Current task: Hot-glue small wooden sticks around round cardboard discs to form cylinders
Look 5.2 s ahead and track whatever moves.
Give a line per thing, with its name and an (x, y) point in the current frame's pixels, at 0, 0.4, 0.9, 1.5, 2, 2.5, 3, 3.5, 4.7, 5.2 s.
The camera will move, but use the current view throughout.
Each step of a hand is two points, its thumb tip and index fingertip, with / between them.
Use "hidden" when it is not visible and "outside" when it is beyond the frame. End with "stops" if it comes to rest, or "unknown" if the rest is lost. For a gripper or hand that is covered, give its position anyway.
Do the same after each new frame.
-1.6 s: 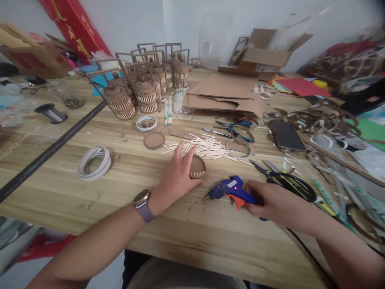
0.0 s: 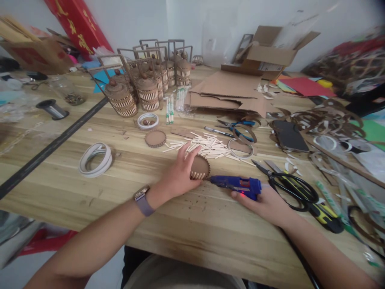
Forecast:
blue hot glue gun: (244, 186) (242, 188) (241, 188) (241, 190) (251, 185) (241, 193) (239, 196) stops
right hand: (230, 192)/(228, 194) (228, 193)/(231, 196) (228, 193)/(232, 197) (228, 193)/(229, 195) (239, 188)/(244, 202) (239, 184)/(262, 194) (218, 156)/(219, 159) (210, 178)/(213, 179) (208, 176)/(209, 181) (215, 174)/(218, 171)

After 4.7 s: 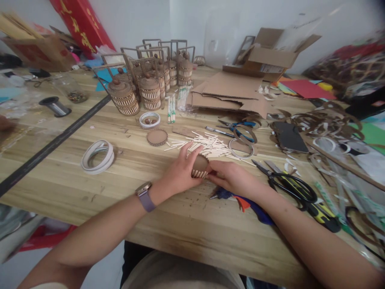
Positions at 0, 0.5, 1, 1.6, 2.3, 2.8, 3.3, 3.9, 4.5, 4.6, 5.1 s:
blue hot glue gun: (239, 196) (239, 196) (240, 188) (266, 168) (243, 184) (242, 184) (242, 185) (252, 181) (244, 194) stops
right hand: (208, 175)/(210, 179) (216, 172)/(219, 170) (250, 207)/(253, 205) (252, 176)/(245, 184) (229, 190)/(228, 189) (228, 190)/(226, 190) (229, 190)/(226, 187) (238, 187)/(240, 197) (242, 171)/(252, 180) (238, 157)/(235, 161) (228, 157)/(228, 160)

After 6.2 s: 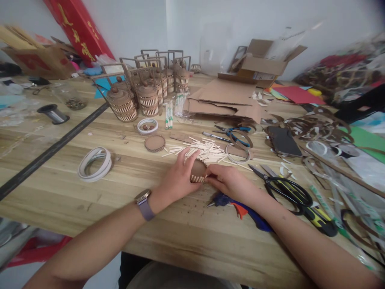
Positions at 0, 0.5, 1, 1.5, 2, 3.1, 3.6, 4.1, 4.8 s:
blue hot glue gun: (236, 202) (236, 202) (239, 197) (263, 188) (245, 179) (237, 188) (237, 189) (237, 190) (228, 203)
right hand: (207, 178)/(207, 182) (207, 179)/(204, 179) (251, 219)/(255, 215) (251, 202)/(253, 206) (231, 184)/(233, 194) (225, 192)/(221, 191) (226, 193)/(219, 191) (225, 194)/(218, 192) (225, 202)/(241, 223)

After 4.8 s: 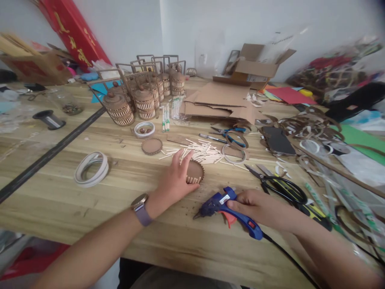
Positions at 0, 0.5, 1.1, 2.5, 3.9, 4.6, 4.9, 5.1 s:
blue hot glue gun: (224, 203) (224, 203) (224, 203) (224, 203) (250, 166) (238, 183) (235, 185) (234, 185)
right hand: (221, 203)/(239, 223) (223, 161)/(223, 165) (207, 174)/(207, 174) (203, 179)/(202, 181) (242, 180)/(243, 183) (223, 188)/(229, 197) (223, 191)/(220, 192) (222, 191)/(217, 187)

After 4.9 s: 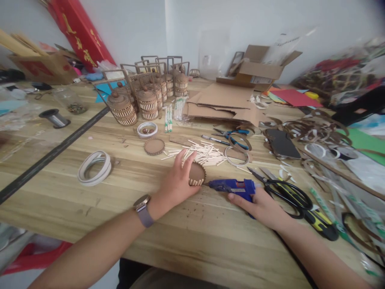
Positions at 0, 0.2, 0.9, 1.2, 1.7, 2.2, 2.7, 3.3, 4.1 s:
blue hot glue gun: (239, 188) (238, 188) (237, 188) (237, 189) (236, 199) (232, 204) stops
small wooden stick: hidden hidden hidden hidden hidden hidden (216, 173) (204, 181) (203, 183)
right hand: (226, 194)/(223, 194) (225, 194)/(219, 190) (225, 194)/(219, 190) (223, 195)/(219, 190) (238, 203)/(235, 213) (248, 169)/(245, 173) (216, 174)/(210, 171) (206, 182)/(208, 184) (206, 181)/(207, 184)

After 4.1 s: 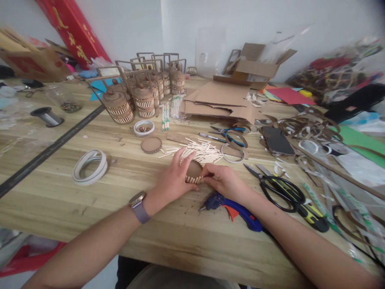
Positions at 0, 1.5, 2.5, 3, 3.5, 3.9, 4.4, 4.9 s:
blue hot glue gun: (227, 202) (245, 169) (231, 185) (231, 185) (241, 178) (221, 204) (221, 200) (221, 200)
left hand: (196, 188)/(196, 152) (193, 181)/(193, 148) (192, 180)/(192, 149) (192, 181)/(192, 149) (193, 182)/(192, 149) (193, 183)/(192, 149) stops
right hand: (202, 178)/(204, 181) (232, 180)/(233, 184) (220, 191)/(214, 187) (220, 190)/(213, 184) (225, 184)/(223, 184) (226, 205)/(232, 221) (214, 159)/(208, 159) (211, 164)/(211, 165)

